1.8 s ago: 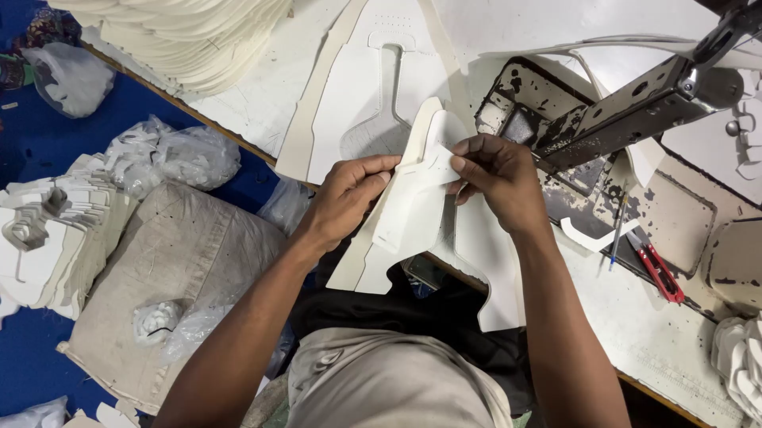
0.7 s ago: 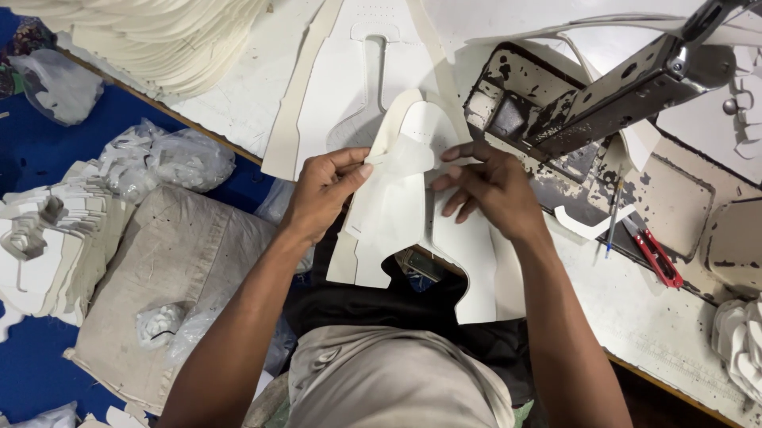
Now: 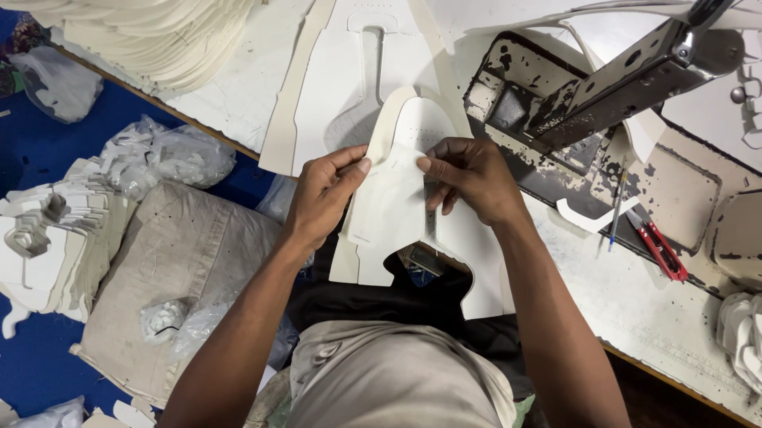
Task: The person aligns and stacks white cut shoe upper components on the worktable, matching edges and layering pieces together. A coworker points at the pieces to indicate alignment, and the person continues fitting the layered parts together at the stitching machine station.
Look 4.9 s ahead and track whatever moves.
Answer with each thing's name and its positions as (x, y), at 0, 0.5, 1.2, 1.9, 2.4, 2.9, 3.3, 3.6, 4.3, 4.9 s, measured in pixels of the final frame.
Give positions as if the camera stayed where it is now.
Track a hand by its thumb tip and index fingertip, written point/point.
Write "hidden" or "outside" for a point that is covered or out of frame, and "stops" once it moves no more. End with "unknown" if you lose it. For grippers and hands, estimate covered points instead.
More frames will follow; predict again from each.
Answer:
white layered shoe upper with cream border: (417, 202) (413, 199) (416, 194) (418, 190) (446, 178) (456, 177) (456, 179) (453, 183) (451, 190) (449, 193)
left hand: (368, 164)/(377, 152) (389, 171)/(387, 143) (389, 176)/(383, 144) (389, 200)/(385, 143) (394, 211)/(385, 147) (388, 198)/(411, 161) (389, 193)/(397, 141) (403, 203)/(402, 152) (392, 188)/(400, 151) (401, 195)/(404, 157)
right hand: (421, 162)/(426, 172) (422, 172)/(425, 171) (427, 188)/(432, 185) (438, 190)/(455, 186) (468, 175)/(487, 172) (480, 169)/(497, 162) (482, 171)/(501, 163) (479, 176)/(497, 168) (475, 185)/(479, 171) (475, 189)/(477, 174)

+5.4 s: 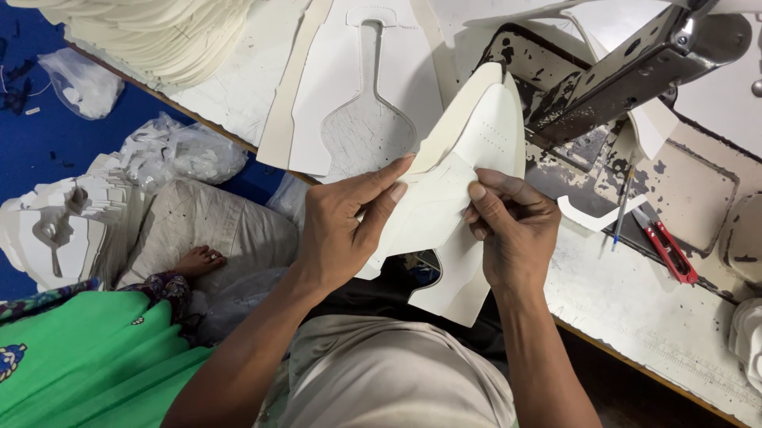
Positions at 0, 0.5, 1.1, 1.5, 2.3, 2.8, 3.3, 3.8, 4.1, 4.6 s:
white layered shoe upper with cream border: (452, 193) (456, 193) (459, 194) (445, 205) (436, 199) (435, 200) (432, 201) (444, 203) (440, 201) (435, 202)
left hand: (403, 188)/(410, 155) (409, 193)/(413, 157) (412, 199)/(406, 149) (410, 184)/(414, 149) (409, 157)/(417, 120) (406, 163)/(430, 120) (386, 181)/(406, 153) (373, 211)/(395, 195) (373, 215)/(393, 194) (418, 192)/(411, 150)
right hand: (477, 190)/(481, 175) (477, 190)/(482, 178) (482, 193)/(490, 178) (465, 187)/(478, 170) (464, 151)/(480, 153) (468, 154)/(483, 147) (485, 171)/(481, 153) (456, 217)/(471, 187) (455, 216)/(467, 193) (449, 214)/(461, 193)

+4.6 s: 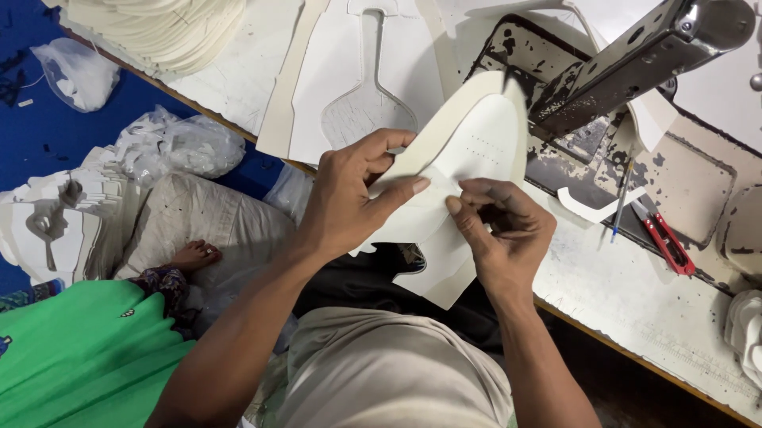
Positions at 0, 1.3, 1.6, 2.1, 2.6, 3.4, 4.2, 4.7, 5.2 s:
white layered shoe upper with cream border: (438, 193) (487, 177) (487, 176) (489, 180) (491, 186) (481, 186) (479, 193) (484, 198) (475, 198)
left hand: (423, 182)/(416, 140) (500, 127)/(534, 67) (505, 127)/(535, 73) (512, 135)/(543, 79) (513, 147)/(545, 88) (522, 163)/(556, 77) (484, 158)/(477, 128) (480, 191)/(471, 181) (484, 156)/(478, 145)
right hand: (452, 205)/(464, 185) (571, 120)/(561, 87) (571, 121)/(563, 89) (572, 128)/(566, 94) (571, 146)/(567, 109) (552, 161)/(552, 109) (561, 180)/(569, 120) (550, 189)/(573, 136) (552, 200)/(564, 161)

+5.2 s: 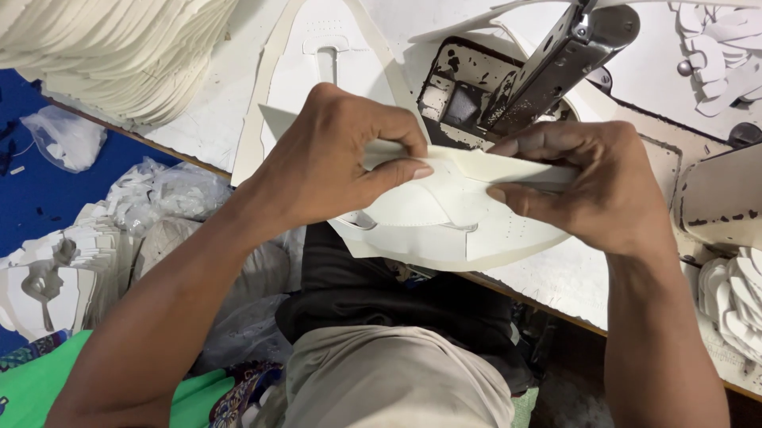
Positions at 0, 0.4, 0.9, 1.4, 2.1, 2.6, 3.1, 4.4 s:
left hand: (425, 166)/(418, 156) (430, 159)/(424, 145) (424, 140)/(430, 120) (413, 139)/(420, 121) (420, 136)/(429, 120) (425, 123)/(432, 108) (430, 124)/(435, 107) (438, 134)/(446, 121)
right hand: (499, 197)/(504, 159) (501, 193)/(500, 157) (490, 179)/(486, 145) (481, 170)/(476, 138) (481, 170)/(481, 141) (484, 166)/(481, 135) (487, 167)/(487, 136) (501, 185)/(497, 157)

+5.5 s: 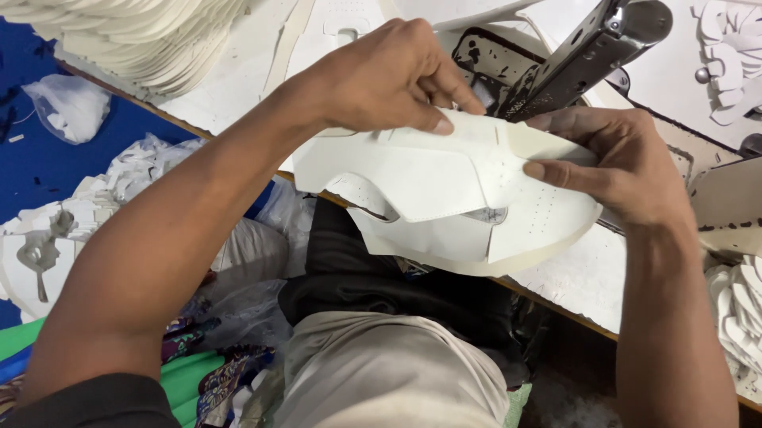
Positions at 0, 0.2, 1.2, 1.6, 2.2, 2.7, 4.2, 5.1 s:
white layered shoe upper with cream border: (450, 194) (441, 186) (456, 203) (455, 199) (448, 193) (435, 175) (409, 183) (402, 191)
left hand: (444, 126)/(477, 98) (449, 125)/(483, 95) (429, 179)/(486, 97) (429, 163)/(466, 110) (426, 153)/(454, 131) (407, 131)/(431, 103) (379, 123)/(396, 94) (362, 127)/(385, 102)
right hand: (535, 173)/(529, 136) (536, 178)/(527, 133) (521, 185)/(527, 161) (527, 186)/(532, 165) (520, 178)/(528, 156) (507, 156)/(514, 144) (464, 132)/(463, 111) (448, 129)/(448, 115)

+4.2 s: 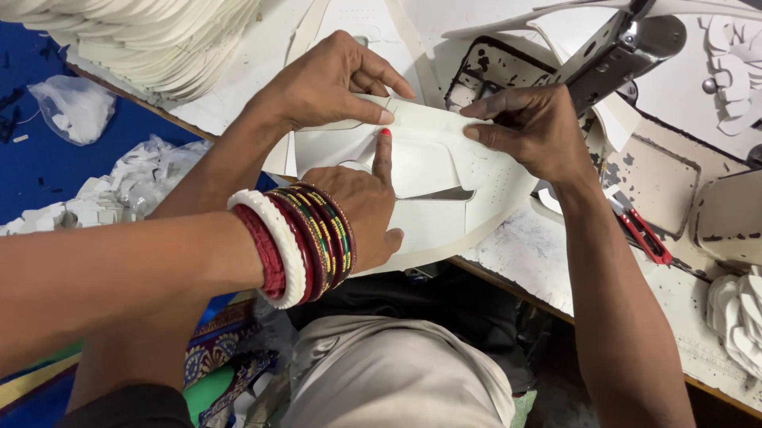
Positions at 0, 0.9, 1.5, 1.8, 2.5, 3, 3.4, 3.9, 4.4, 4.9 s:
white layered shoe upper with cream border: (414, 184) (407, 193) (405, 195) (405, 197) (404, 197) (403, 195) (403, 196) (402, 192) (406, 192) (410, 205)
left hand: (386, 125)/(404, 96) (369, 128)/(392, 104) (369, 129)/(391, 109) (422, 149)/(431, 100) (418, 146)/(431, 107) (417, 145)/(432, 119) (418, 146)/(433, 120) (418, 145)/(433, 121) (421, 145)/(439, 117) (422, 160)/(455, 117)
right hand: (470, 135)/(470, 114) (454, 132)/(454, 118) (437, 137)/(438, 121) (438, 138)/(438, 123) (442, 190)/(447, 161) (441, 187)/(456, 137) (445, 188)/(452, 147) (453, 174)/(450, 150) (446, 183)/(454, 168) (484, 172)/(485, 137)

